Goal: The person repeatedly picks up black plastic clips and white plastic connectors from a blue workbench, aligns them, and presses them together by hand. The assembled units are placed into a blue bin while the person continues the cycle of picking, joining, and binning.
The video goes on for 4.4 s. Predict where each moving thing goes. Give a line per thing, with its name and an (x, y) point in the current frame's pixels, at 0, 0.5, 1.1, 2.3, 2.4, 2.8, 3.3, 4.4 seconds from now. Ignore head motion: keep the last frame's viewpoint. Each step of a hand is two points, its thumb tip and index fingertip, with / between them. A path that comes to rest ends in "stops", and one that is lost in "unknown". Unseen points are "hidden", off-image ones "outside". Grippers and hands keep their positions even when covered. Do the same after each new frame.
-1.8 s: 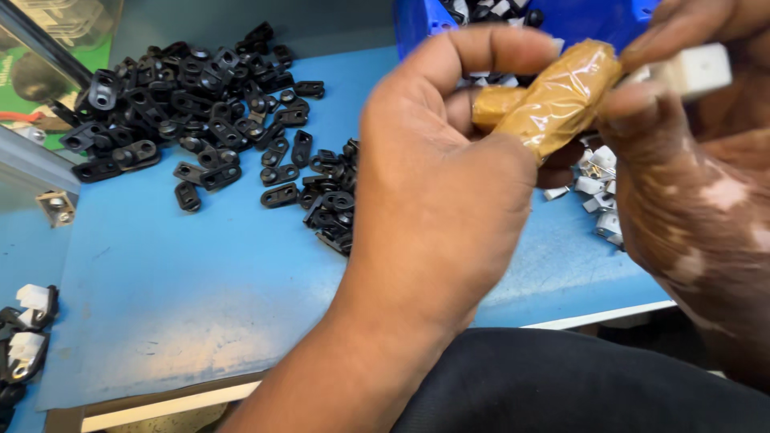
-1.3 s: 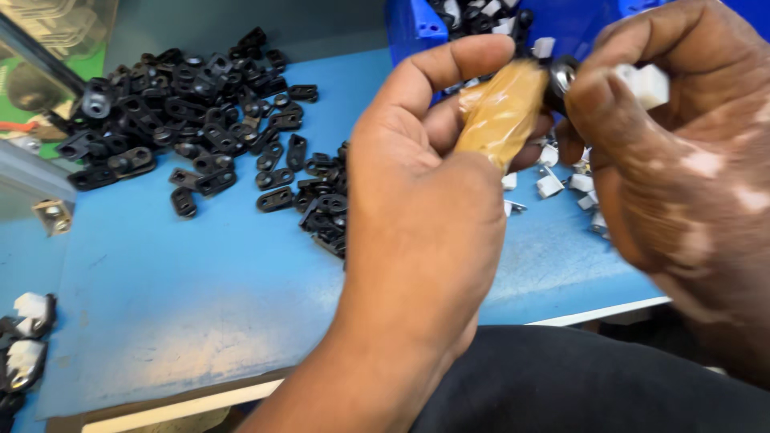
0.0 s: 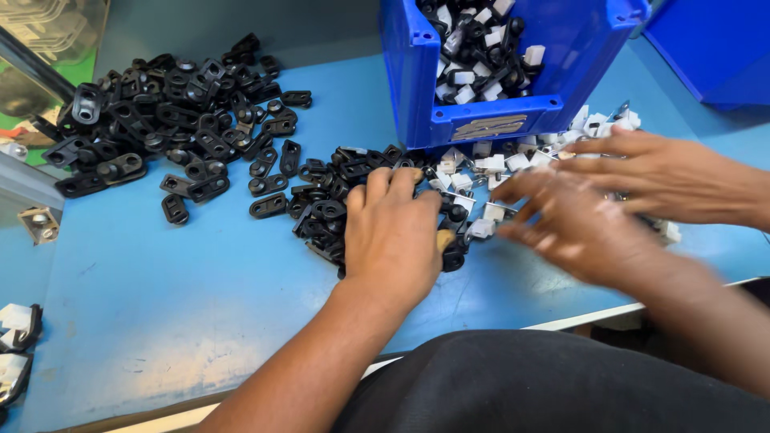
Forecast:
white plastic connector: hidden (513, 177) (479, 248) (522, 170) (528, 156) (551, 113) (594, 97) (618, 57)
black plastic clip: hidden hidden hidden (495, 184) (509, 184) (518, 132) (546, 157) (535, 59)
left hand: (448, 235)/(432, 208) (422, 202)/(408, 172) (392, 185)/(400, 134) (467, 166)/(492, 173) (489, 157)/(507, 153) (500, 158)/(504, 85) (520, 152)/(504, 98) (492, 86)/(489, 49)
right hand: (502, 232)/(499, 198) (527, 186)/(520, 172) (471, 241)/(478, 218) (540, 180)/(533, 151) (550, 164)/(544, 139) (554, 143)/(566, 90) (564, 137)/(614, 72) (550, 39)/(546, 30)

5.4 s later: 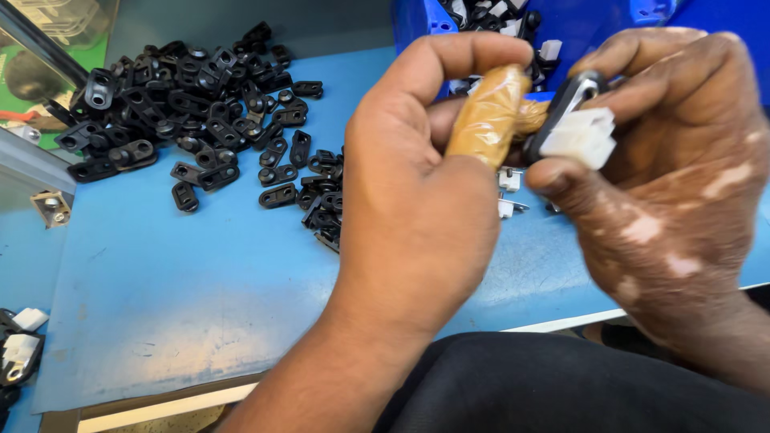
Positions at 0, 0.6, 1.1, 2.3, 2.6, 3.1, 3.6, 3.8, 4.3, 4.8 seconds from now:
white plastic connector: hidden hidden (517, 178) (531, 95) (556, 113) (623, 49) (669, 59) (633, 64) (548, 142) (559, 144)
black plastic clip: hidden hidden hidden (495, 101) (518, 178) (554, 100) (577, 96) (558, 112) (514, 150) (568, 106)
left hand: (507, 113)/(513, 73) (475, 306)/(466, 277) (437, 207)/(435, 176) (502, 137)/(495, 74) (510, 138)/(499, 111) (525, 96)/(535, 28) (541, 83)/(533, 43) (534, 100)/(512, 33) (493, 127)/(516, 30) (520, 145)/(526, 84)
right hand: (536, 177)/(615, 120) (530, 200)/(521, 175) (511, 199)/(506, 173) (546, 129)/(553, 81) (534, 142)/(574, 96) (590, 91)/(578, 54) (615, 80)/(607, 82) (574, 72)/(570, 62) (499, 140)/(544, 73) (547, 198)/(611, 134)

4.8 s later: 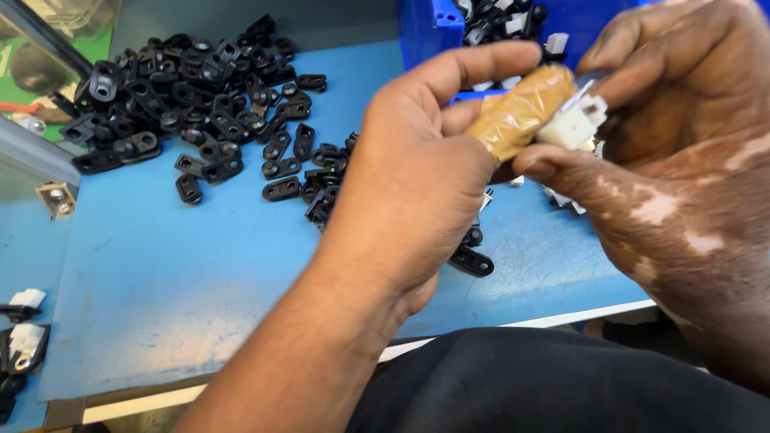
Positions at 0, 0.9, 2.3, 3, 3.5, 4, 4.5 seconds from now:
white plastic connector: hidden (495, 204) (522, 135) (532, 99) (544, 103) (564, 88) (631, 79)
black plastic clip: (472, 261) (452, 190) (486, 128) (506, 90) (499, 150) (499, 126) hidden
left hand: (532, 124)/(540, 59) (454, 210)/(451, 179) (460, 141)/(501, 150) (491, 122)/(492, 66) (492, 121)/(492, 106) (459, 107)/(467, 96) (533, 101)/(511, 30)
right hand: (560, 181)/(631, 112) (505, 214)/(508, 197) (535, 152)/(524, 111) (532, 128)/(537, 63) (532, 137)/(564, 85) (544, 117)/(567, 64) (579, 92)/(587, 62)

